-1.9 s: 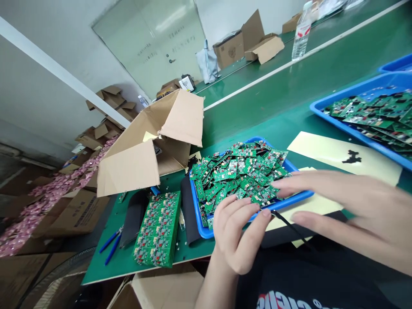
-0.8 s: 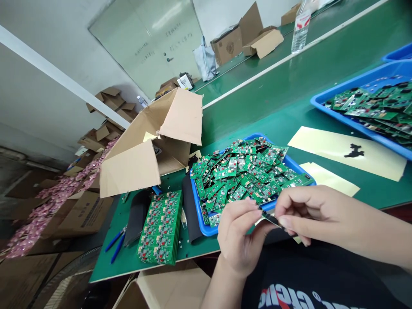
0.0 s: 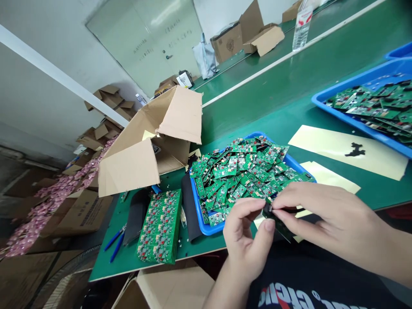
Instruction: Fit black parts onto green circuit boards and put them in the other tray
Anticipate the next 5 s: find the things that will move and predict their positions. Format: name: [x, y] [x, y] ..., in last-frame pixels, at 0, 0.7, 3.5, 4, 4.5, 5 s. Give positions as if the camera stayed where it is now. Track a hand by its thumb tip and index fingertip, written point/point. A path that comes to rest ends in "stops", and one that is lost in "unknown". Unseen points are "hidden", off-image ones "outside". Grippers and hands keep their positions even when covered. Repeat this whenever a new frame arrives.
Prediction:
green circuit board: [278, 224] [273, 219] [269, 197] [275, 222] [273, 227] [272, 225]
black adhesive strip: [278, 219] hidden [298, 173] [289, 193] [301, 194] [288, 193]
left hand: [272, 224]/[264, 205] [257, 207]/[252, 202] [271, 206]/[263, 203] [281, 209]/[269, 213] [274, 208]/[262, 208] [275, 205]/[265, 202]
right hand: [280, 210]/[277, 218] [303, 169]/[304, 173] [283, 185]/[280, 170] [274, 201]/[273, 191] [286, 198]/[281, 197] [284, 198]/[274, 193]

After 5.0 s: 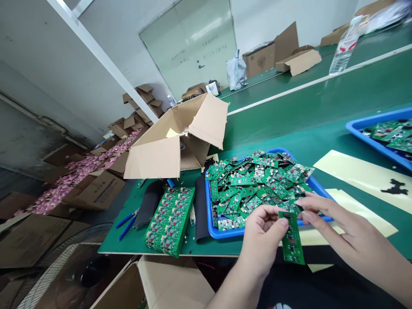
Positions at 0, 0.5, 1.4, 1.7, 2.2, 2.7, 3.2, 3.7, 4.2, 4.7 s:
green circuit board: [292, 238] [294, 239] [297, 238] [296, 238] [293, 237] [290, 236] [290, 238] [284, 229] [290, 226] [290, 220]
black adhesive strip: [312, 211] [312, 212] [309, 221] [307, 222] [308, 223] [310, 220] [312, 217] [313, 214] [319, 215] [305, 214]
left hand: [298, 218]/[285, 214] [300, 219]/[289, 217] [298, 218]/[293, 214] [298, 218]/[293, 214] [296, 217]/[290, 215] [295, 213]/[287, 217] [296, 223]/[291, 227] [291, 224]/[295, 224] [308, 236]/[297, 216] [301, 223]/[293, 213]
right hand: [306, 214]/[295, 208] [308, 214]/[296, 205] [312, 221]/[289, 193] [308, 223]/[286, 194] [304, 224]/[281, 198] [305, 218]/[284, 197] [310, 219]/[280, 208] [306, 226]/[295, 208] [304, 216]/[299, 219] [308, 226]/[301, 236]

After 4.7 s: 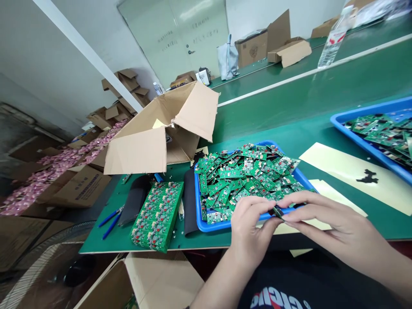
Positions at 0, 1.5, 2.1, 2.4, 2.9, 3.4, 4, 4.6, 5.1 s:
green circuit board: [276, 214] [269, 214] [279, 226] [269, 218] [266, 217] [274, 227] [274, 237] [273, 219] hidden
black adhesive strip: [290, 208] [274, 213] [288, 208] [289, 210] [283, 209] [278, 211] [278, 210] [281, 200] [307, 250]
left hand: [285, 217]/[279, 207] [268, 214]/[261, 203] [291, 236]/[279, 216] [284, 240]/[263, 204] [278, 237]/[259, 202] [277, 232]/[267, 203] [274, 227]/[281, 220] [288, 232]/[278, 208] [268, 219]/[278, 212]
right hand: [292, 219]/[286, 229] [272, 215]/[264, 207] [275, 206]/[273, 215] [281, 218]/[268, 207] [279, 213]/[267, 215] [278, 208]/[275, 212] [286, 203]/[277, 212] [305, 193]/[294, 170] [282, 226]/[259, 202]

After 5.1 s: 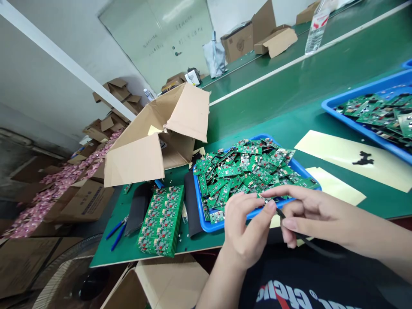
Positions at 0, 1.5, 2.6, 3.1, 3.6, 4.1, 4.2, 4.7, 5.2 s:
green circuit board: hidden [272, 216] [273, 216] [269, 200] hidden hidden hidden hidden hidden
green circuit board: hidden hidden hidden hidden hidden [271, 153] [264, 149] [247, 148] [244, 148]
black adhesive strip: [306, 240] [284, 207] [298, 210] [299, 201] hidden hidden hidden [266, 133] [268, 139]
left hand: [266, 214]/[275, 206] [265, 211]/[265, 199] [262, 206]/[259, 200] [256, 190]/[258, 188] [270, 176]/[270, 165] [267, 158]/[271, 160] [258, 152]/[263, 157] [240, 145]/[242, 145] [241, 153]/[233, 144]
right hand: [280, 220]/[258, 198] [274, 205]/[274, 214] [280, 218]/[291, 213] [279, 201]/[288, 202] unknown

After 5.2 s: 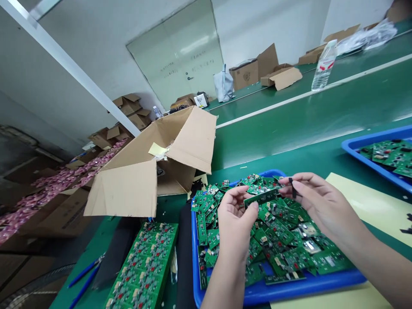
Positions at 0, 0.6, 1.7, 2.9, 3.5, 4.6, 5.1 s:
green circuit board: [263, 197] [268, 205] [289, 243] [286, 232] [288, 230] [288, 224] [285, 222]
black adhesive strip: [293, 188] [280, 199] [288, 202] [299, 212] [289, 207] [286, 207] [286, 204]
left hand: [258, 203]/[248, 188] [278, 210]/[271, 199] [306, 228]/[287, 215] [283, 216]/[280, 204] [287, 215]/[287, 205] [285, 213]/[290, 205] [283, 210]/[289, 208]
right hand: [293, 182]/[291, 182] [281, 200]/[278, 197] [288, 197]/[279, 189] [291, 214]/[290, 221] [294, 217]/[287, 219] [297, 211]/[294, 211] [299, 207]/[288, 206]

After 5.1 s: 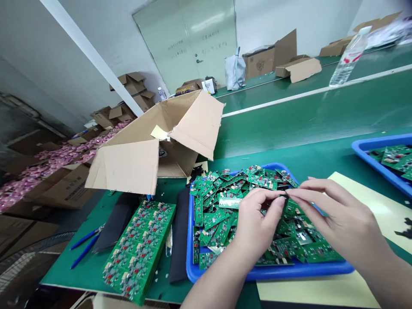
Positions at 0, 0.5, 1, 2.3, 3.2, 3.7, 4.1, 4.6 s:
green circuit board: [282, 210] [274, 201] [281, 201] [283, 202] [285, 205] [285, 206] [287, 207] [295, 209]
black adhesive strip: [286, 194] [277, 179] [290, 186] [293, 205] [288, 205] [288, 205] [297, 207] [306, 206]
left hand: [282, 199]/[288, 198] [273, 193]/[278, 188] [302, 215]/[287, 190] [287, 205]/[279, 194] [294, 212]/[277, 201] [301, 222]/[284, 206] [301, 228]/[286, 201] [309, 232]/[299, 202]
right hand: [298, 198]/[288, 196] [291, 194]/[285, 180] [288, 200]/[282, 188] [299, 209]/[285, 200] [298, 207]/[295, 210] [292, 209]/[287, 206] [298, 206]/[291, 206] [304, 202]/[299, 205]

